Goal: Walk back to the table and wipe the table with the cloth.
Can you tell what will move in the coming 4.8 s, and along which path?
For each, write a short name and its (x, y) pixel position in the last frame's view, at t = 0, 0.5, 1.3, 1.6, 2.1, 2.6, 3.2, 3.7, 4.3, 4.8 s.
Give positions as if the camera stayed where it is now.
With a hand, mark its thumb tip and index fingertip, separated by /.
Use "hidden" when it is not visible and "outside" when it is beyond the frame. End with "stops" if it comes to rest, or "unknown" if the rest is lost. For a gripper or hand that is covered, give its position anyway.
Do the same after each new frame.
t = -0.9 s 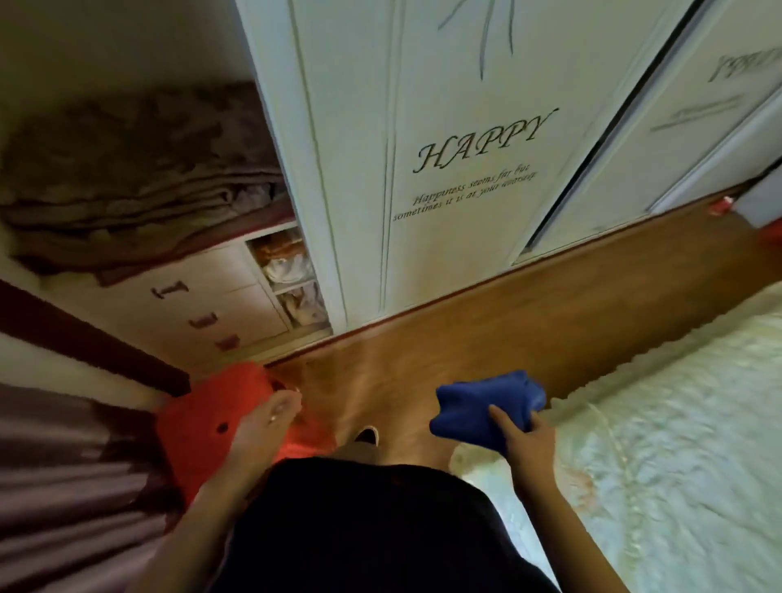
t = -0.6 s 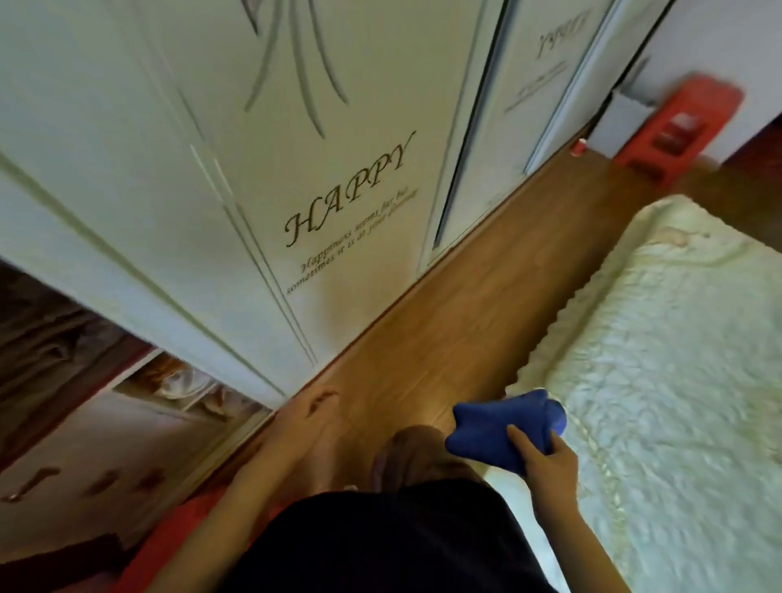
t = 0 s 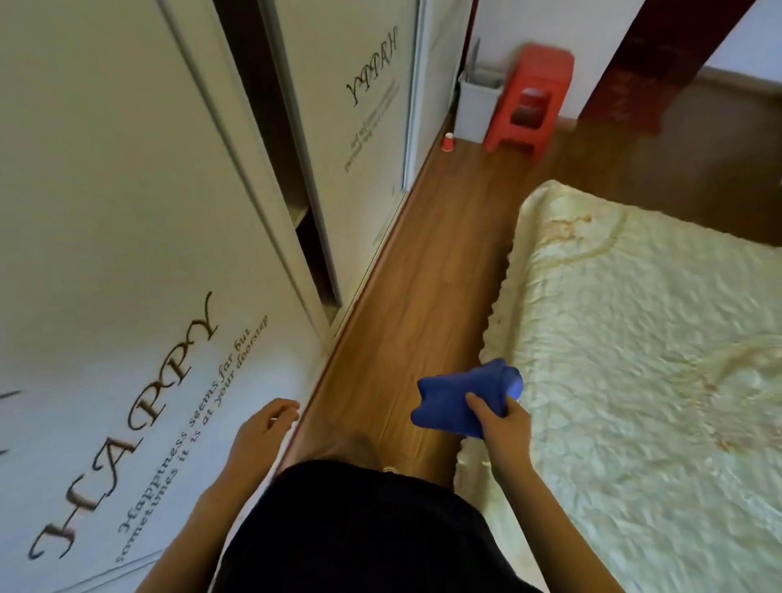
blue folded cloth: (466, 399) (500, 248) (572, 113) (590, 81) (645, 58) (700, 27) (771, 25) outside outside outside
left hand: (291, 413)/(304, 412) (373, 225)/(379, 228) (460, 96)/(465, 102) (487, 64)/(494, 65) (567, 8)/(569, 13) (611, 2)/(613, 8) outside outside outside outside
right hand: (469, 396)/(479, 396) (503, 249)/(513, 254) (574, 112)/(579, 116) (590, 84)/(598, 83) (648, 55)/(649, 60) (703, 24)/(703, 29) (775, 21)/(773, 28) outside outside outside

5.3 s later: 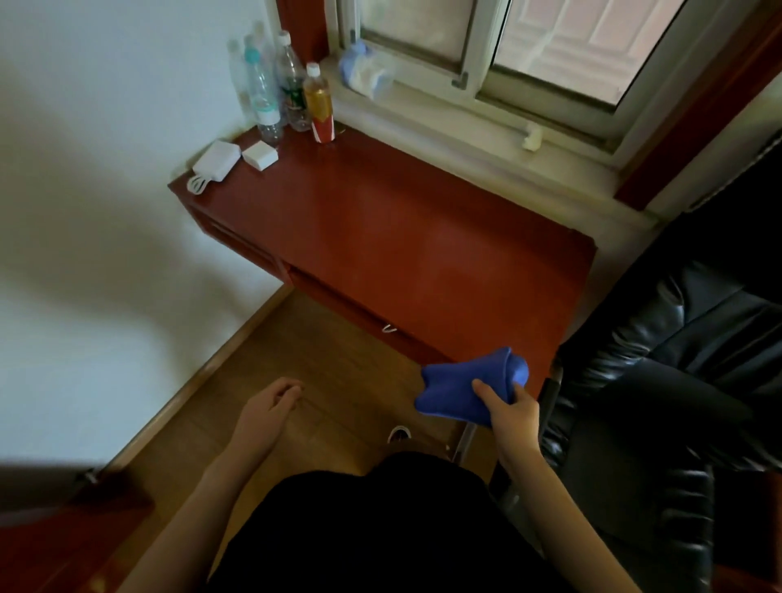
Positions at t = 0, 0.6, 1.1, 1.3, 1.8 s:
blue folded cloth: (470, 386) (464, 262) (463, 284) (462, 277) (485, 220)
left hand: (299, 389)/(308, 391) (393, 247)/(391, 231) (405, 258)/(408, 237) (400, 251)/(403, 233) (397, 250)/(402, 233)
right hand: (475, 379)/(483, 380) (466, 272)/(472, 272) (442, 290)/(461, 272) (437, 279)/(453, 261) (465, 218)/(479, 205)

